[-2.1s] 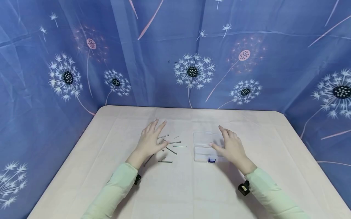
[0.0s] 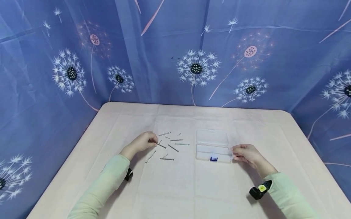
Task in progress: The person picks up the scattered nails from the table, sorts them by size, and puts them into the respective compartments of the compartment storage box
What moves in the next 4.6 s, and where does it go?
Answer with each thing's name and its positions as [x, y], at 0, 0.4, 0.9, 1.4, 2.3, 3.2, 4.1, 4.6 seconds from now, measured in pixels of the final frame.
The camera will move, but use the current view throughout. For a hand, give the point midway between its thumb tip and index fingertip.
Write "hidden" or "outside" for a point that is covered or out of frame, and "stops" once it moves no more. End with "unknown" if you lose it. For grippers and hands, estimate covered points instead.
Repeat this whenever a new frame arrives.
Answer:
long steel nail: [161, 145] [162, 146] [162, 145] [160, 140] [158, 135] [172, 138] [194, 139] [202, 140]
left hand: [158, 144] [158, 144] [158, 144] [156, 140] [154, 135] [169, 138] [189, 138] [197, 139]

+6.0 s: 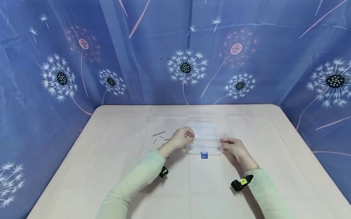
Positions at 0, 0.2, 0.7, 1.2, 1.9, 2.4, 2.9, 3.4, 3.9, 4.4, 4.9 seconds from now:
left hand: [196, 137] [196, 138] [189, 140] [178, 143] [165, 148] [161, 154] [162, 156] [162, 157] [162, 156] stops

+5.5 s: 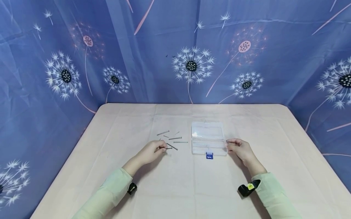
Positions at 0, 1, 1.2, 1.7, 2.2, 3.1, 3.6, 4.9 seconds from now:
long steel nail: [167, 148] [178, 142] [181, 141] [188, 140] [196, 137] [203, 138] [201, 141] [201, 143]
left hand: [168, 150] [176, 143] [179, 142] [186, 140] [195, 137] [202, 138] [200, 137] [178, 131]

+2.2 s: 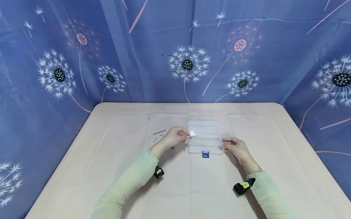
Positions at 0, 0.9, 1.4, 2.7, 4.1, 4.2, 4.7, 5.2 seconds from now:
long steel nail: [192, 136] [200, 137] [198, 140] stops
left hand: [191, 137] [198, 137] [196, 136] [174, 130] [163, 132] stops

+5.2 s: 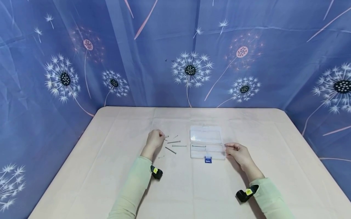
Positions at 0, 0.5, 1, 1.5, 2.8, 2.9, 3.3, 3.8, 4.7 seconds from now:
long steel nail: [166, 137] [166, 136] [166, 133] [169, 133] [179, 137] [180, 137] [185, 137] [193, 137] [200, 137]
left hand: [166, 137] [166, 137] [167, 133] [170, 135] [180, 140] [181, 141] [185, 141] [192, 140] [199, 139]

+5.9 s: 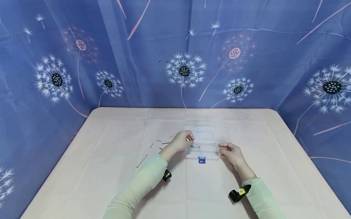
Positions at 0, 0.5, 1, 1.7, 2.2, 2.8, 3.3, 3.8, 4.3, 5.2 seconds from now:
long steel nail: [142, 161] [142, 161] [142, 161] [142, 161] [142, 161] [143, 159] [144, 159] [144, 157] [145, 154] [154, 151]
left hand: [195, 141] [189, 142] [176, 142] [158, 147] [148, 154] [144, 161] [142, 162] [142, 161] [143, 157] [152, 154]

